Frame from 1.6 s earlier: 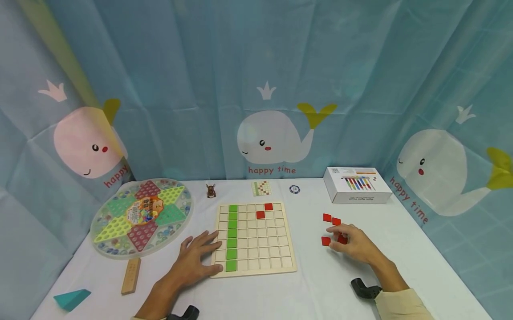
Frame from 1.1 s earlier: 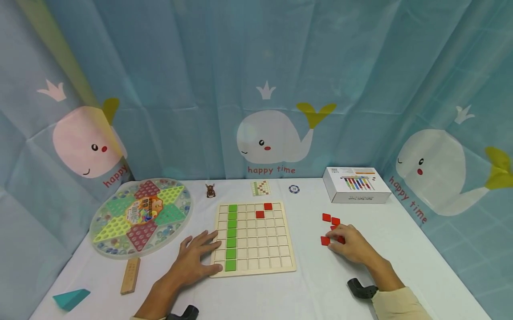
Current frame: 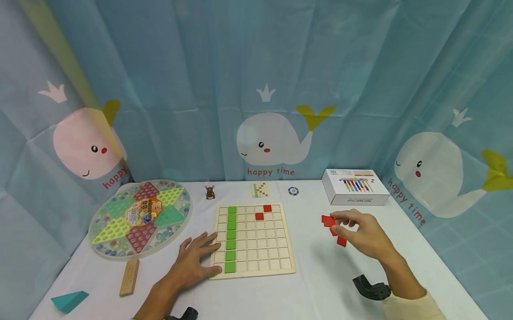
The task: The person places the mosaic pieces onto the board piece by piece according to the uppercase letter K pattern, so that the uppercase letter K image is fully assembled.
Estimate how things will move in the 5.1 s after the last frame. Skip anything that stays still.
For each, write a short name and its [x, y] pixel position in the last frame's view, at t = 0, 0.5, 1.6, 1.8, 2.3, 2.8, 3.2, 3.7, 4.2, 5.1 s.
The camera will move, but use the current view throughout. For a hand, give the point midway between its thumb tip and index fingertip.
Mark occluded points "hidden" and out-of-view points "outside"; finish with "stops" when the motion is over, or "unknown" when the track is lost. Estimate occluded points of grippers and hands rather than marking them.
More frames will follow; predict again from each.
red square mosaic tile: [329, 221] [305, 214] [259, 216] [254, 220] [252, 224] stops
right hand: [328, 224] [305, 217] [256, 219] [252, 222] [247, 225] [247, 223] [254, 211] [278, 209] [310, 220] [341, 240]

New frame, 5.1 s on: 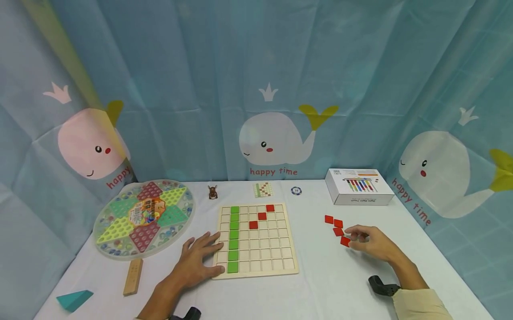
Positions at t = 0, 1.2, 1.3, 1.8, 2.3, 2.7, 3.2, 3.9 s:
red square mosaic tile: [345, 241] [355, 232] [355, 230] [340, 221] [311, 218] [283, 219] [258, 225] [245, 234]
right hand: [344, 241] [353, 236] [353, 233] [339, 225] [308, 221] [280, 222] [255, 228] [240, 236]

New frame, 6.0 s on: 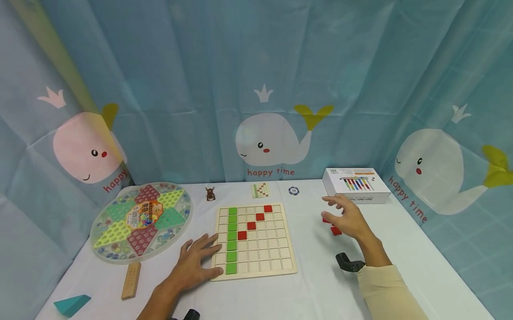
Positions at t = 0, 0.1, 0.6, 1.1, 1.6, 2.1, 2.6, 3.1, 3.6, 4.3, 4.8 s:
red square mosaic tile: [325, 220] [325, 220] [326, 218] [328, 214] [335, 208] [328, 207] [309, 210] [287, 216] [263, 227] [254, 243] [252, 244]
right hand: [319, 207] [321, 208] [324, 219] [325, 218] [332, 210] [326, 209] [306, 213] [282, 219] [257, 231] [248, 246] [247, 243]

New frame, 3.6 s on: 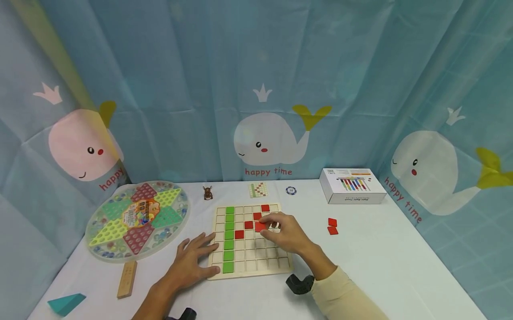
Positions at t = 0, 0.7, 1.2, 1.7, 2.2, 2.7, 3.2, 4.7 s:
red square mosaic tile: [261, 227] [251, 242] stops
red square mosaic tile: [333, 222] [333, 222] [333, 222] [333, 222] [333, 222] [333, 222] [333, 222] [339, 206]
right hand: [254, 230] [245, 245] [244, 243] [268, 222] [307, 213] [329, 211] [335, 221] [339, 210]

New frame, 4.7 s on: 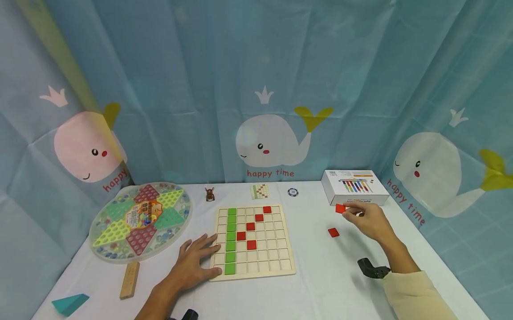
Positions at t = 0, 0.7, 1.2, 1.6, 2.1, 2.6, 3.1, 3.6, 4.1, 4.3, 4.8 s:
red square mosaic tile: [341, 208] [320, 218] [288, 234] [272, 244] [263, 253] stops
right hand: [341, 211] [320, 222] [287, 237] [270, 248] [261, 257] [260, 258] [270, 244] [303, 224] [328, 218] [330, 222] [332, 234]

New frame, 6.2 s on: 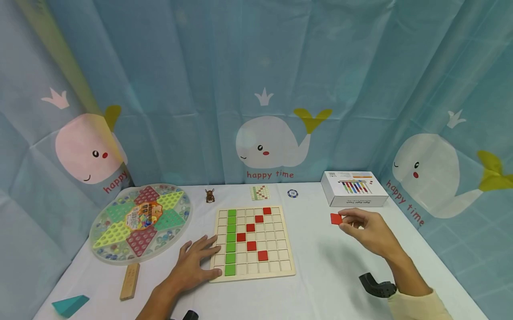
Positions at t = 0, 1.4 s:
red square mosaic tile: [336, 219] [279, 262]
right hand: [337, 223] [278, 266]

